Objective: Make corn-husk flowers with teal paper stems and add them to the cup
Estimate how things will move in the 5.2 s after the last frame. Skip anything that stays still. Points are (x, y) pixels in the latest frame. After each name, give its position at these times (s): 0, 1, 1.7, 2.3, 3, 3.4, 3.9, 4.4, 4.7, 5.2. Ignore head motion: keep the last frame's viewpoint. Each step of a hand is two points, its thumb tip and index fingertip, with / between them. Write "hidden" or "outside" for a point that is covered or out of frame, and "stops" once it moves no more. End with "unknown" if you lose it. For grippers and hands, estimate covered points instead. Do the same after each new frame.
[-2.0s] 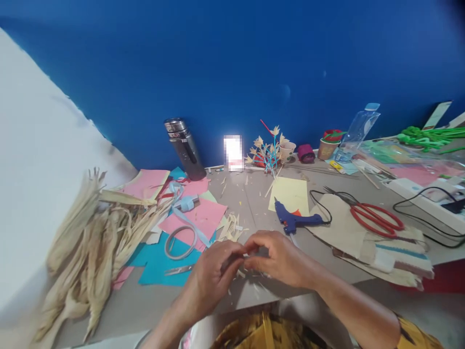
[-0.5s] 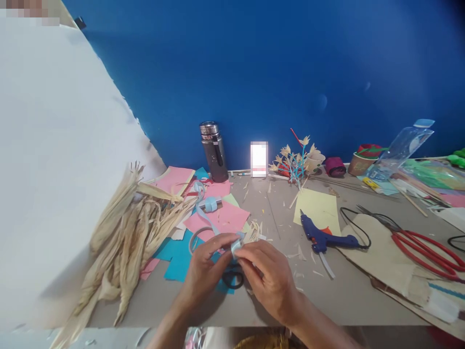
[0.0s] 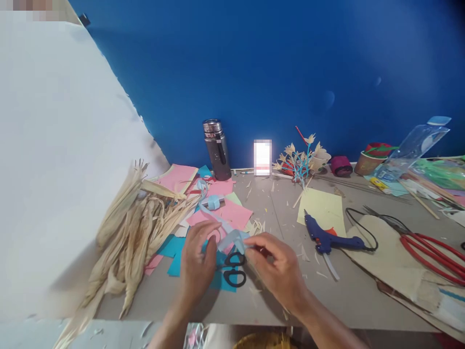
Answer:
black-handled scissors: (228, 269) (228, 269) (228, 269) (221, 270) (249, 226) (246, 226) (248, 222) (249, 221) (252, 230) (278, 196)
light blue ribbon: (232, 238) (243, 215) (246, 213) (220, 200) (216, 201) (217, 201) (223, 210) (230, 212) (228, 211) (232, 200)
left hand: (216, 237)/(223, 226) (243, 220)/(243, 226) (248, 213)/(247, 214) (223, 193)/(220, 197) (219, 197)/(216, 200) (221, 199)/(218, 203) (232, 210)/(227, 213) (234, 215)/(227, 217) (234, 217)/(228, 220) (243, 217)/(238, 221)
right hand: (250, 249)/(244, 246) (253, 206)/(255, 209) (252, 204)/(252, 205) (239, 277)/(237, 270) (251, 225)/(249, 241) (248, 228)/(247, 244) (256, 217)/(241, 234) (260, 210)/(242, 235) (256, 214)/(251, 239) (291, 183)/(272, 200)

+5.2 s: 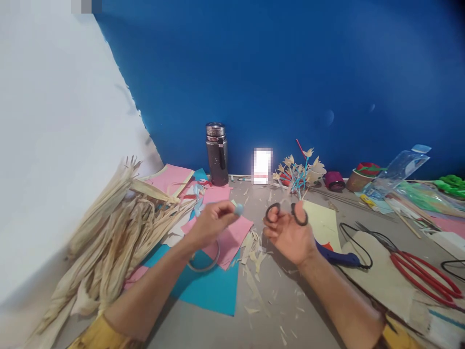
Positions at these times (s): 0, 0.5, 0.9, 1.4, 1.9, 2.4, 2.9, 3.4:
black-handled scissors: (286, 208) (249, 231) (249, 233) (249, 240) stops
light blue ribbon: (237, 209) (223, 207) (228, 216) (241, 224) (237, 235) (190, 203) (213, 207) (243, 201)
left hand: (246, 228)/(241, 232) (228, 211)/(222, 210) (235, 216)/(227, 217) (247, 228)/(239, 229) (246, 224)/(240, 229) (187, 183)/(182, 186) (245, 241)/(243, 248) (227, 178)/(221, 173)
right hand: (298, 196)/(277, 212) (246, 239)/(256, 244) (254, 246)/(258, 241) (251, 227)/(248, 224) (247, 228)/(249, 233) (257, 220)/(255, 224) (281, 203)/(274, 204) (292, 199)/(285, 203)

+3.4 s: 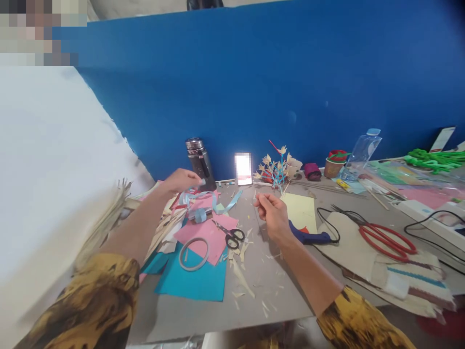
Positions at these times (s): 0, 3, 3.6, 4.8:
light blue ribbon: (227, 204) (242, 197) stops
left hand: (206, 185)/(201, 182) (227, 261)/(226, 266) (272, 277)/(274, 295) (117, 225)/(123, 224)
right hand: (259, 194)/(257, 199) (258, 188)/(253, 192) (276, 249)/(274, 256) unknown

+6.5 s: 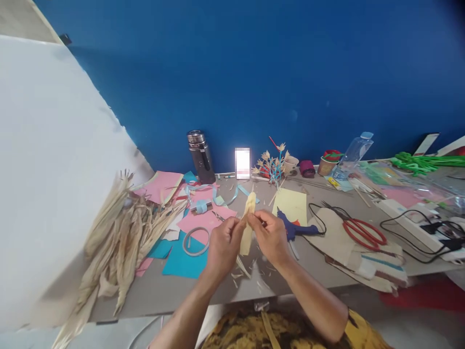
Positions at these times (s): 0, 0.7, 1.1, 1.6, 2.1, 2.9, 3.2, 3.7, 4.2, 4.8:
pale corn husk piece: (248, 223) (256, 211) (250, 223) (255, 247) (254, 248) (258, 247) (258, 241) (253, 233) (258, 244) (256, 250)
left hand: (243, 221)/(242, 234) (217, 229)/(218, 244) (201, 240)/(210, 247) (250, 234)/(245, 247) (248, 224)/(246, 236) (254, 237)/(254, 239) (248, 225)/(243, 229) (235, 217)/(234, 224) (234, 222)/(236, 234) (254, 247)/(253, 253)
right hand: (251, 214)/(255, 229) (259, 205)/(264, 216) (251, 221)/(246, 221) (251, 222)/(252, 230) (253, 218)/(262, 236) (246, 222)/(261, 238) (243, 222)/(253, 236) (252, 236)/(261, 242) (260, 247)/(271, 252) (258, 254)/(269, 260)

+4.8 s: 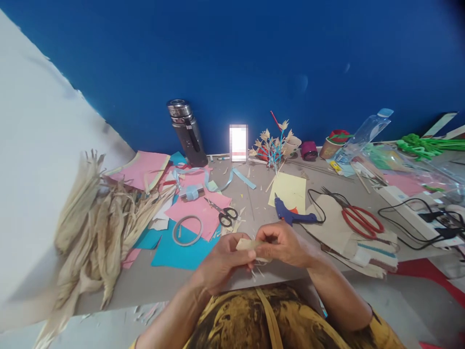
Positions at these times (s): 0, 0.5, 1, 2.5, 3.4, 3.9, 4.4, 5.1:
pale corn husk piece: (251, 249) (248, 251) (245, 256) (248, 250) (317, 186) (329, 210) (299, 215) (251, 223)
pale thin stick: (275, 178) (275, 178) (275, 178) (275, 178) (274, 179) (264, 188) (251, 199) (254, 225)
left hand: (249, 248)/(247, 251) (242, 248)/(241, 254) (229, 248)/(231, 252) (246, 239)/(241, 249) (264, 196)/(264, 202) unknown
right hand: (253, 253)/(264, 256) (251, 258)/(261, 260) (250, 261)/(260, 262) (247, 250)/(257, 253) (302, 194)/(306, 197) (313, 214)/(313, 213) unknown

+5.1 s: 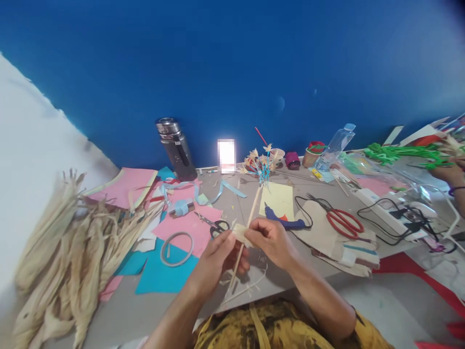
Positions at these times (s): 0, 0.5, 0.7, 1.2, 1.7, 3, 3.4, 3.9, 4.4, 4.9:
pale corn husk piece: (243, 235) (251, 254) (256, 249) (255, 249) (255, 246) (256, 248) (252, 243) (253, 260) (252, 241) (255, 247)
pale thin stick: (246, 236) (251, 237) (254, 238) (259, 227) (256, 222) (259, 228) (216, 218) (244, 240) (260, 231) (261, 231)
left hand: (239, 236)/(242, 247) (249, 241)/(250, 247) (250, 237)/(247, 245) (250, 243)/(247, 257) (248, 244)/(242, 247) (251, 249)/(252, 251) (226, 234)/(230, 235) (249, 244)/(245, 257) (251, 244)/(251, 265) (245, 243)/(246, 243)
right hand: (245, 231)/(254, 241) (247, 248)/(241, 238) (251, 242)/(248, 242) (250, 244)/(250, 248) (251, 247)/(251, 242) (249, 248)/(247, 242) (256, 244)/(258, 249) (254, 256)/(261, 261) (255, 239)/(259, 245) (254, 238)/(257, 247)

